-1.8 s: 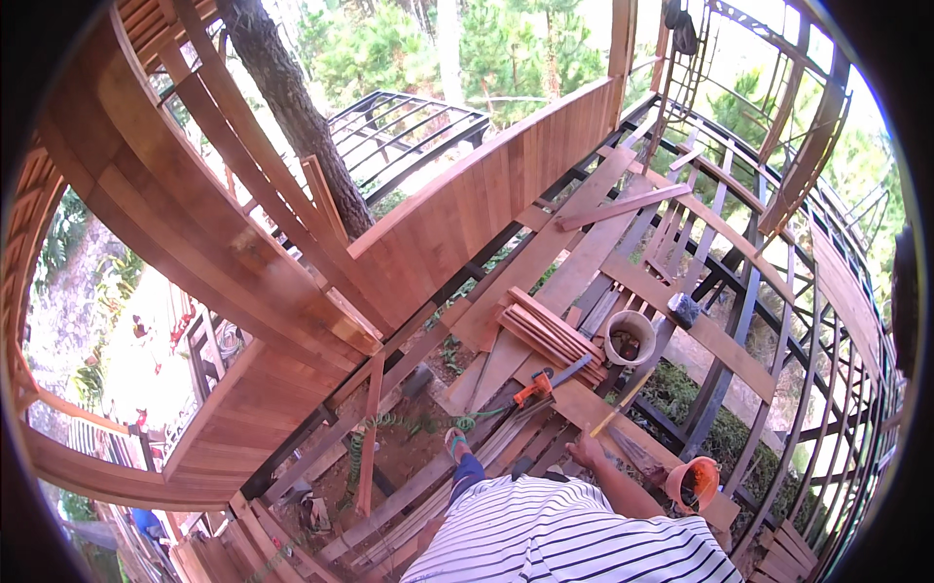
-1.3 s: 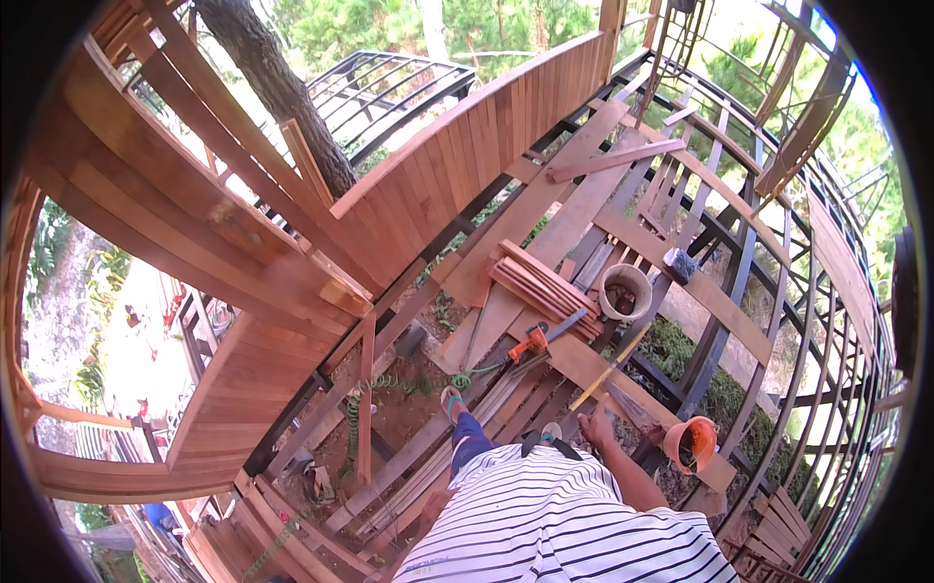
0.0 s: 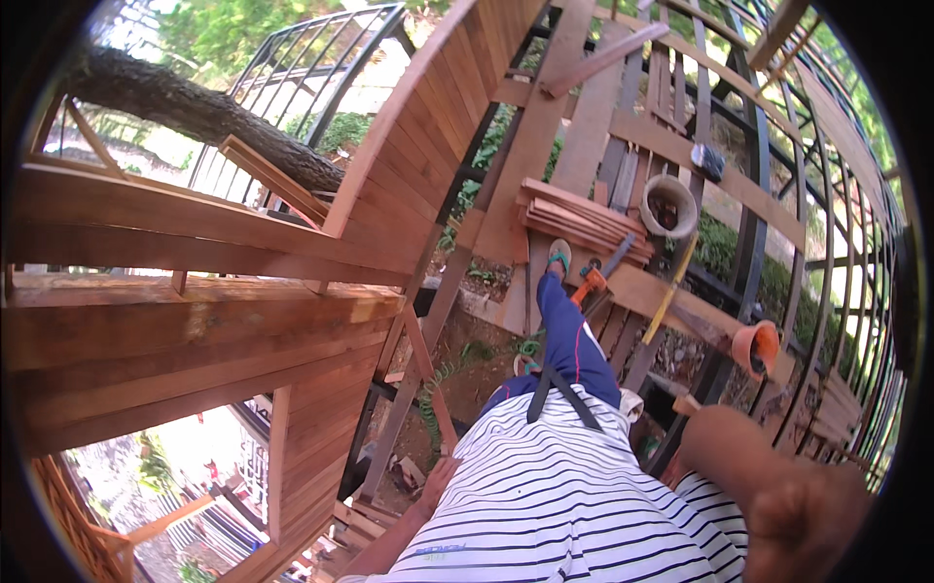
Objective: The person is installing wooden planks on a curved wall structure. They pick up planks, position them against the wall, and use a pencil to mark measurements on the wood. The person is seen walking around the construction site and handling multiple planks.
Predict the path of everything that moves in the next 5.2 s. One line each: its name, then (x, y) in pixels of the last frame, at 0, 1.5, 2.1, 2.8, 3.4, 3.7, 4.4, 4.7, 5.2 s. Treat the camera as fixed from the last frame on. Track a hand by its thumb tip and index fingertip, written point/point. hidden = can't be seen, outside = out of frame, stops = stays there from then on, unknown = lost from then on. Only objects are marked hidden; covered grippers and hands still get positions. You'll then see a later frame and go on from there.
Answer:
metal try square with teal handle: (616, 258) (617, 258) (621, 201) (588, 94) (607, 42) (621, 46) (627, 43) (601, 6) (571, 19)
left hand: (460, 486)/(460, 462) (314, 151)/(302, 151) (392, 107)/(374, 115) (403, 107)/(392, 118) (394, 86)/(396, 103) (441, 37)/(436, 56) (538, 33)/(523, 38) (598, 14)/(584, 5) (555, 8)/(557, 11)

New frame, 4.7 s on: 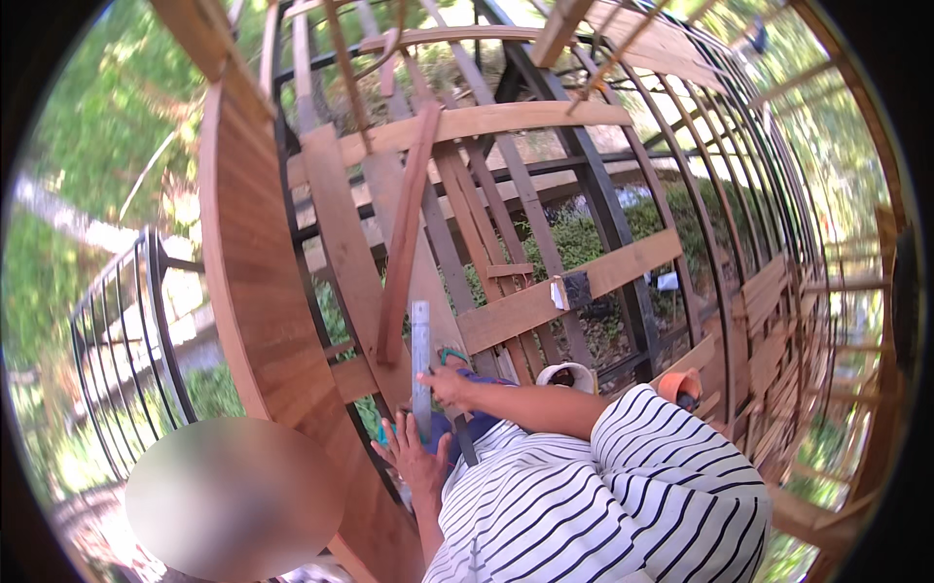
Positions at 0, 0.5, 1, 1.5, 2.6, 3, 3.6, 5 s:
metal try square with teal handle: (420, 376) (349, 369) hidden hidden hidden hidden hidden (549, 403)
left hand: (447, 440)/(413, 422) (374, 425)/(367, 401) (438, 398)/(441, 397) (551, 432)/(554, 431) (569, 373)/(566, 376) (597, 414)/(596, 414) (588, 463)/(591, 459) (468, 310)/(489, 297)
right hand: (418, 373)/(422, 385) (469, 400)/(461, 408) (423, 503)/(423, 505) (531, 477)/(531, 471) (566, 447)/(573, 449) (554, 444)/(562, 440) (504, 464)/(503, 460) (529, 389)/(524, 382)

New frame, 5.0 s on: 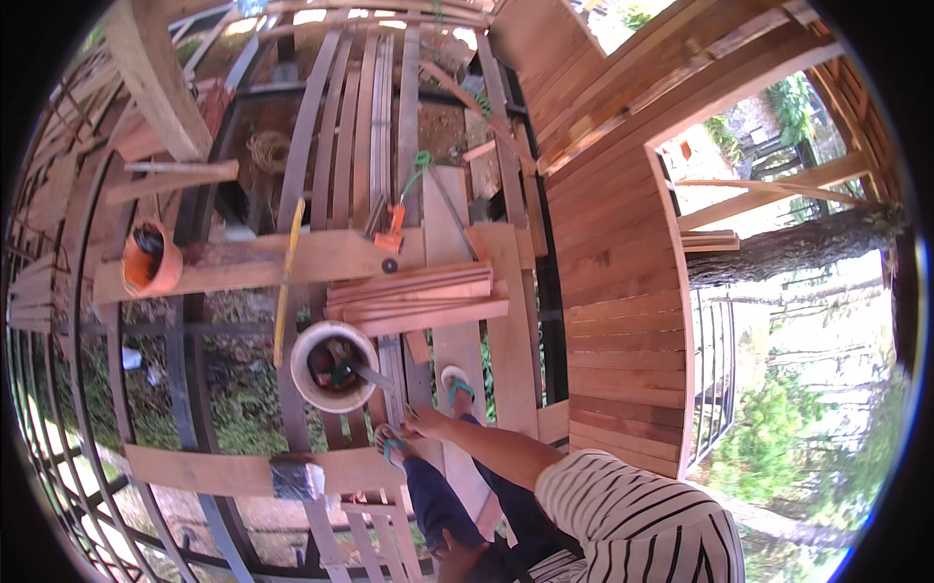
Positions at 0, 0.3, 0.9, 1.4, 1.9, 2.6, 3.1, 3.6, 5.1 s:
left hand: (484, 544)/(436, 534) (455, 534)/(410, 519) (399, 503)/(390, 494) (439, 478)/(432, 479) (494, 420)/(479, 423) (481, 351)/(465, 358) (401, 415)/(406, 421) (407, 355)/(406, 366) (261, 82)/(263, 90)
right hand: (396, 419)/(399, 428) (485, 473)/(487, 465) (511, 501)/(506, 493) (563, 456)/(553, 450) (598, 404)/(590, 403) (599, 356)/(593, 356) (622, 250)/(612, 253) (558, 208)/(554, 214) (476, 159)/(478, 168)

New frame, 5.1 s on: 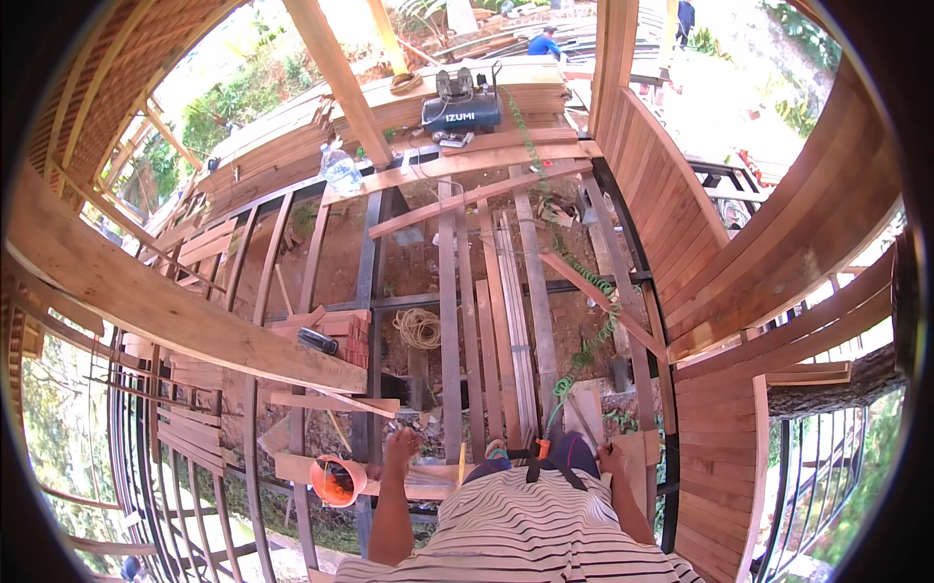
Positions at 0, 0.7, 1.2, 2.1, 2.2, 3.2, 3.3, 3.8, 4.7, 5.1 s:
dark pencil: hidden hidden hidden hidden hidden hidden hidden (610, 310) (627, 318) (634, 321)
left hand: (412, 428)/(416, 431) (473, 331)/(476, 336) (474, 328)/(472, 330) (539, 237)/(534, 242) (543, 246)/(539, 245) (673, 277)/(685, 266) (675, 273)/(687, 259) (651, 256)/(665, 257) (572, 281)/(568, 277) (550, 252)/(544, 248)
right hand: (603, 449)/(605, 451) (609, 349)/(612, 353) (618, 268)/(619, 276) (551, 282)/(551, 289) (551, 285)/(551, 291) (600, 312)/(609, 313) (600, 310)/(612, 312) (606, 309)/(620, 305) (632, 322)/(640, 323) (627, 316)/(634, 314)

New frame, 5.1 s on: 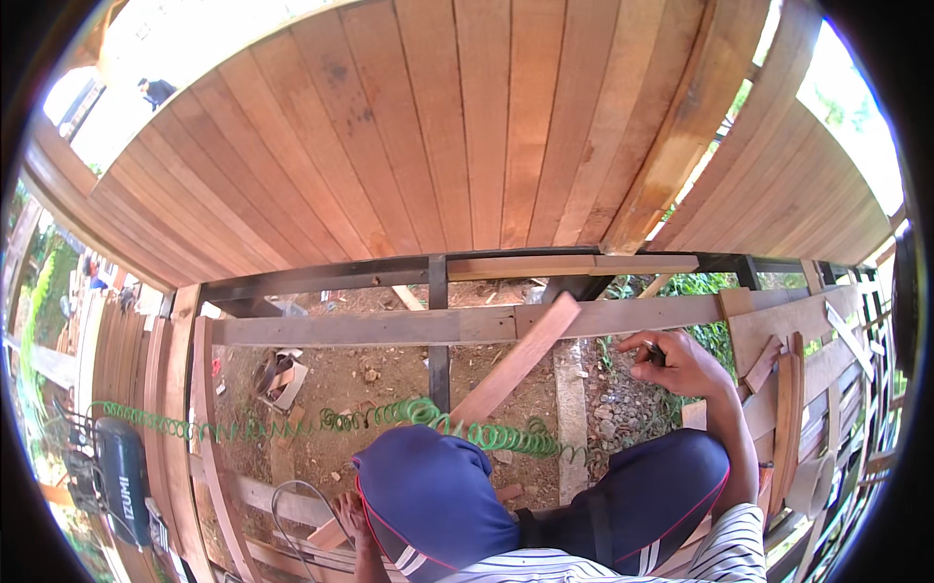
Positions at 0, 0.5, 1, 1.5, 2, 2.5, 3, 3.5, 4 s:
long narrow reddish wooden plank: (474, 407) (456, 394) (444, 379) (459, 380) stops
short wide light wooden plank: (785, 420) (785, 420) (785, 420) (785, 420) (785, 420) (777, 415) (780, 361) (749, 308) (544, 87)
dark pencil: (655, 353) (664, 365) (654, 365) (711, 360) (724, 439) (746, 407) (770, 364) (730, 328) (588, 153)
left hand: (369, 487)/(360, 496) (357, 506)/(350, 517) (350, 494)/(342, 501) (436, 365)/(422, 361) (405, 354)/(390, 347) (323, 405)/(308, 398) (455, 208)/(440, 203) (606, 373)/(632, 337) outside
right hand: (637, 373)/(628, 348) (642, 385)/(635, 358) (634, 386)/(627, 359) (700, 374)/(700, 347) (722, 429)/(718, 429) (773, 367)/(768, 369) (774, 348)/(767, 353) (702, 317)/(696, 319) (565, 171)/(592, 163)

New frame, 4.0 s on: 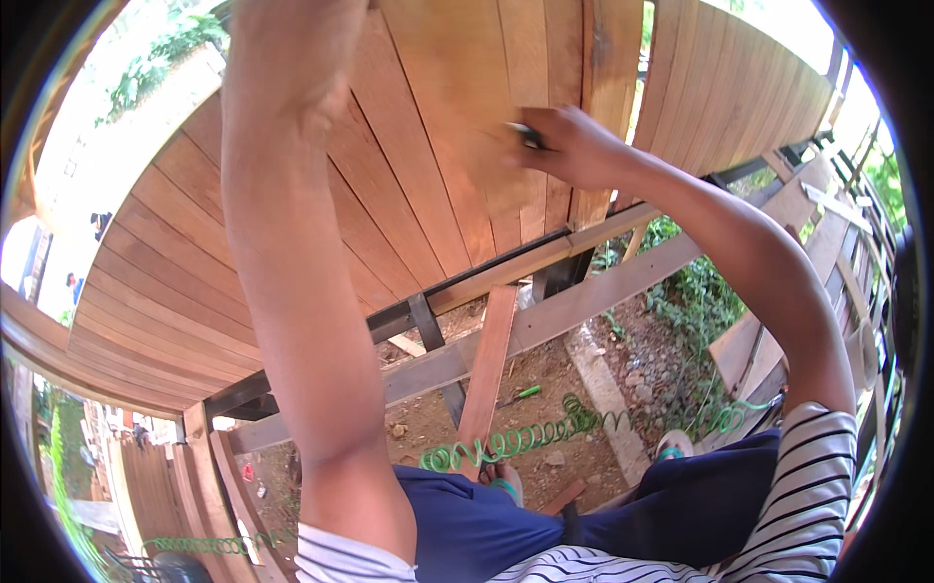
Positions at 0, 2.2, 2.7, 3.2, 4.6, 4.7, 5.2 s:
short wide light wooden plank: (452, 80) (404, 120) (415, 113) (390, 73) outside outside outside
dark pencil: (527, 136) (447, 201) (445, 203) (446, 205) (467, 47) (475, 35) (420, 26)
right hand: (511, 164)/(535, 145) (422, 179)/(418, 189) (421, 179)/(418, 190) (426, 182)/(420, 191) (458, 52)/(448, 45) (480, 13)/(448, 6) (398, 12)/(387, 12)

